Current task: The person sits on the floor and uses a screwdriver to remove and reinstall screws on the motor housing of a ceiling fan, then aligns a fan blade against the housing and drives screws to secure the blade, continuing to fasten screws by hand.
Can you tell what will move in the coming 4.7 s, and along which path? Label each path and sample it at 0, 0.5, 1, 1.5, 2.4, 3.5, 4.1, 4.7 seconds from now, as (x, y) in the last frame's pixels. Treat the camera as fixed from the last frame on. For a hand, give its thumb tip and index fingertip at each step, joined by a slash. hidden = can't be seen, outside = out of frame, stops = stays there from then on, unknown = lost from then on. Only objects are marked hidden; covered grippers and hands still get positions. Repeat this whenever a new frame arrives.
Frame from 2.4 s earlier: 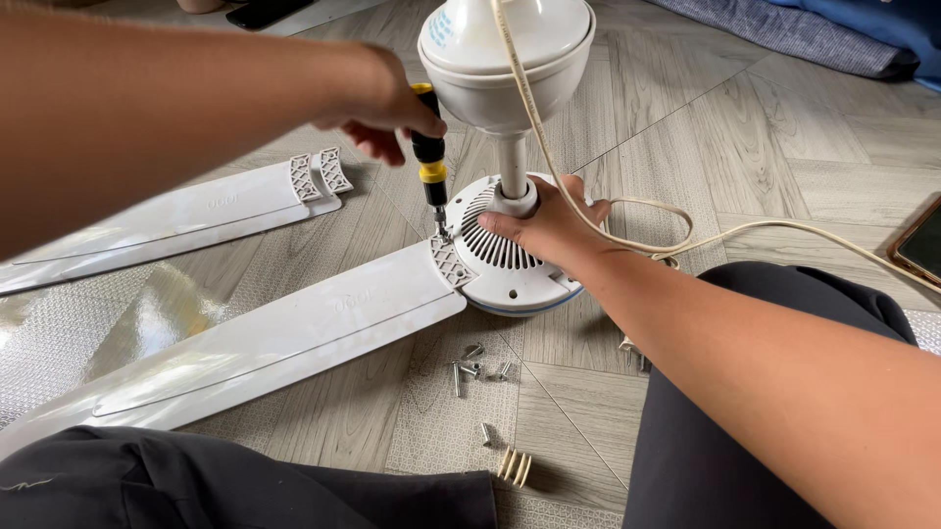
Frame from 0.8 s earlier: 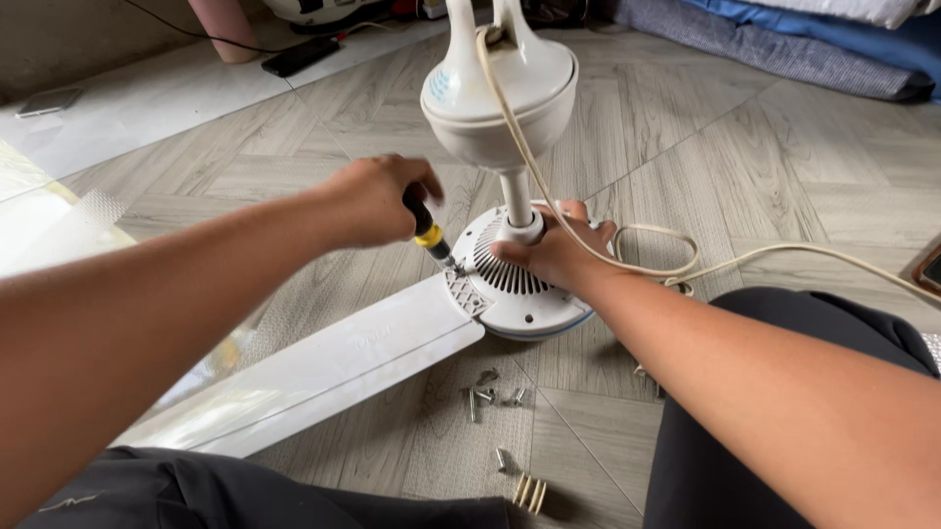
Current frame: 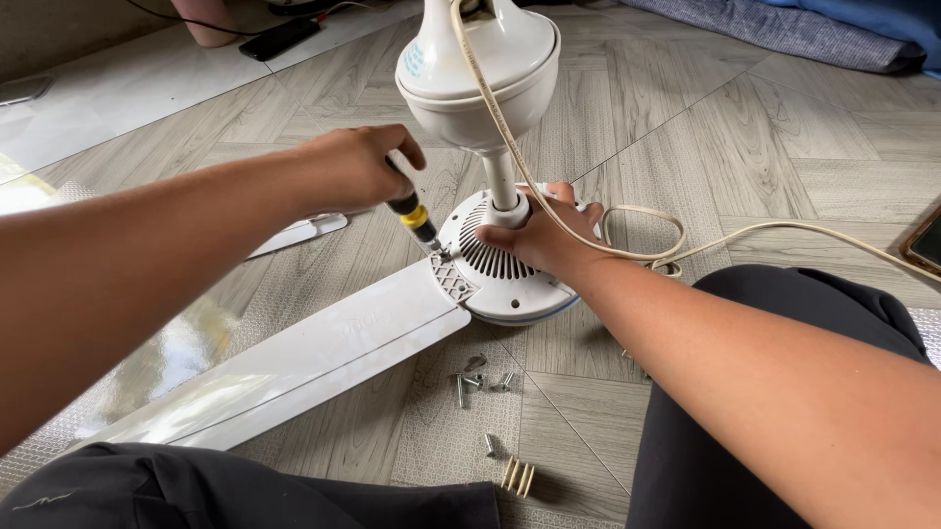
left hand: (407, 186)/(417, 176) (400, 202)/(421, 159) (415, 196)/(414, 142) (431, 175)/(400, 144) (416, 173)/(388, 195) (426, 172)/(391, 190) (408, 176)/(392, 196) (408, 194)/(402, 179)

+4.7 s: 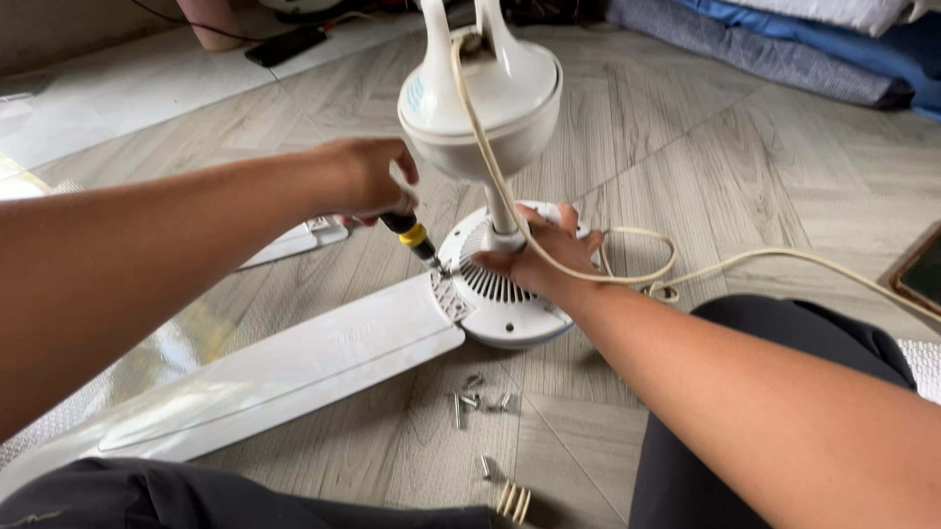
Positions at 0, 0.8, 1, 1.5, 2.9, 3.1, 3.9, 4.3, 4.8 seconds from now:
black and yellow screwdriver: (409, 231) (414, 234) (424, 226) (427, 223) (412, 244) (415, 238) (402, 248) (415, 246) (375, 256)
left hand: (409, 209)/(404, 194) (412, 203)/(405, 213) (420, 210)/(425, 203) (420, 218)/(433, 171) (420, 228)/(395, 239) (410, 253)/(405, 229) (417, 255)/(379, 259) (416, 256)/(360, 236) (392, 278)/(361, 269)

